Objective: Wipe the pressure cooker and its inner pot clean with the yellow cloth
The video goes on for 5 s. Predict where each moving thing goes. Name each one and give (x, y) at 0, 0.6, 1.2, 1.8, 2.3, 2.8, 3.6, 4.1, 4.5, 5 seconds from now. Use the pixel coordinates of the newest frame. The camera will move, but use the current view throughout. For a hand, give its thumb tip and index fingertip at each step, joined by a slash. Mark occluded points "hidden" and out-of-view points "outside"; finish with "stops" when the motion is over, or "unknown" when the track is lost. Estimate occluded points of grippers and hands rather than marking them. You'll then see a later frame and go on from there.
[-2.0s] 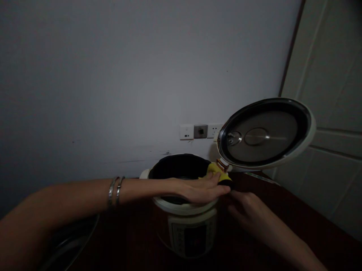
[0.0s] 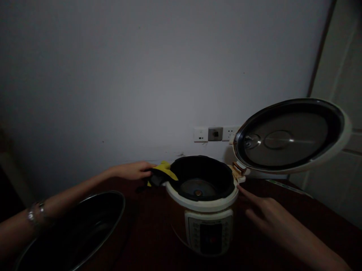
yellow cloth with dark backing: (161, 174) (154, 171) (159, 177) (159, 179) (162, 178) (162, 198) (215, 156) (233, 163) (215, 160) (219, 156)
left hand: (153, 174)/(161, 175) (150, 169)/(158, 166) (156, 190)/(168, 171) (152, 191)/(167, 175) (157, 186)/(167, 172) (153, 188)/(158, 188) (236, 166)/(227, 169) (232, 169)/(232, 171) (196, 140)/(200, 138) (163, 154)/(166, 151)
right hand: (247, 207)/(234, 185) (245, 209)/(233, 187) (245, 209)/(234, 186) (245, 209)/(234, 186) (245, 210)/(233, 186) (249, 209)/(235, 186) (261, 205)/(247, 199) (241, 167)/(228, 153) (211, 167)/(217, 155) (225, 163)/(222, 163)

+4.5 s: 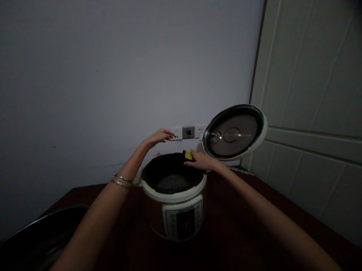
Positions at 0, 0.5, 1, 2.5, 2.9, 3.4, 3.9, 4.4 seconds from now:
yellow cloth with dark backing: (188, 156) (192, 153) (199, 155) (192, 151) (200, 159) (227, 175) (209, 176) (209, 172)
left hand: (172, 139)/(175, 137) (139, 156)/(142, 152) (143, 161)/(146, 161) (144, 159)/(148, 170) stops
right hand: (185, 163)/(190, 152) (197, 158)/(195, 158) (205, 162)/(204, 164) (198, 157)/(196, 156) (207, 171)/(201, 166) (236, 188)/(229, 169) (213, 195)/(210, 176) (216, 189)/(206, 172)

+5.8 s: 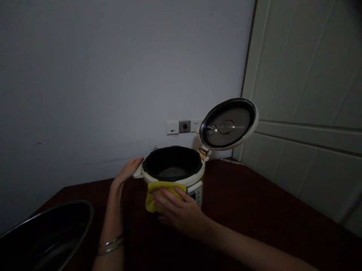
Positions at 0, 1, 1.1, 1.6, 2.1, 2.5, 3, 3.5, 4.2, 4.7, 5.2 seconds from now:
yellow cloth with dark backing: (162, 193) (166, 196) (181, 194) (166, 197) (195, 192) (167, 198) (192, 190) (199, 189) (179, 196) (195, 195) (180, 200)
right hand: (161, 222)/(154, 201) (175, 208)/(166, 203) (192, 204)/(182, 198) (173, 208)/(166, 203) (204, 199)/(192, 194) (174, 207)/(165, 202) (205, 198)/(192, 195) (204, 204)/(197, 192) (187, 209)/(178, 203) (206, 200)/(197, 192) (189, 206)/(178, 198)

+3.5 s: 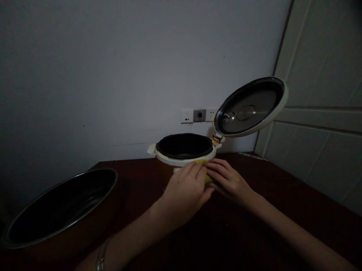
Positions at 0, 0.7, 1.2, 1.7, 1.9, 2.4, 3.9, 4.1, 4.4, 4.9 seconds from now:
yellow cloth with dark backing: (204, 167) (185, 172) (200, 174) (185, 176) (199, 173) (188, 174) (215, 143) (217, 148) (209, 157) (155, 153)
left hand: (214, 187)/(209, 168) (182, 185)/(184, 172) (197, 187)/(198, 173) (179, 187)/(181, 174) (195, 188)/(197, 172) (184, 184)/(186, 172) (149, 140)/(154, 147) stops
right hand: (209, 183)/(202, 171) (191, 183)/(183, 177) (212, 180)/(203, 171) (194, 181)/(184, 173) (209, 179)/(198, 170) (195, 178)/(187, 169) (223, 154)/(216, 142) (223, 157)/(216, 145) (216, 169)/(206, 155) (162, 164)/(156, 156)

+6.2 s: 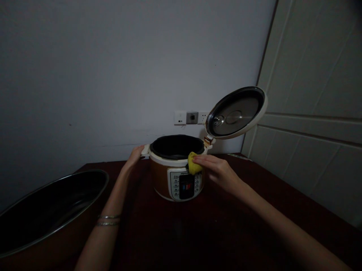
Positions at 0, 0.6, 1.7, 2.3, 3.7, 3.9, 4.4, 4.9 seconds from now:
yellow cloth with dark backing: (193, 163) (206, 159) (216, 151) (207, 160) (145, 150) (154, 146) (125, 136) (140, 143)
left hand: (147, 147)/(149, 149) (147, 147)/(150, 149) (146, 146)/(149, 147) (146, 145)/(149, 146) (131, 142)/(140, 134) (153, 154)/(152, 144) (128, 137)/(127, 130) (147, 145)/(145, 144)
right hand: (210, 169)/(192, 160) (215, 168)/(207, 159) (213, 154)/(214, 147) (207, 166)/(206, 154) (149, 154)/(151, 147) (157, 149)/(158, 143) (216, 162)/(211, 160) (202, 182)/(205, 167)

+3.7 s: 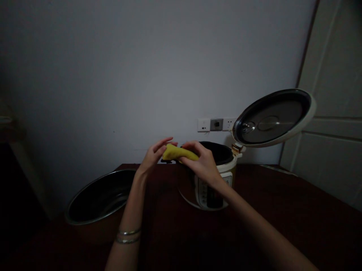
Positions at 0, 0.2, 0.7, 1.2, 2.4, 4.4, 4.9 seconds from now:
yellow cloth with dark backing: (178, 154) (186, 151) (156, 141) (168, 148) (168, 147) (191, 174) (209, 177)
left hand: (167, 146)/(172, 139) (185, 158)/(183, 149) (159, 141)/(158, 136) (174, 149)/(172, 149) (173, 146)/(172, 149) (191, 186)/(197, 166) (212, 192)/(217, 174)
right hand: (181, 158)/(183, 151) (189, 154)/(189, 148) (249, 171)/(243, 169) (231, 193)/(234, 176) (220, 197)/(234, 175) unknown

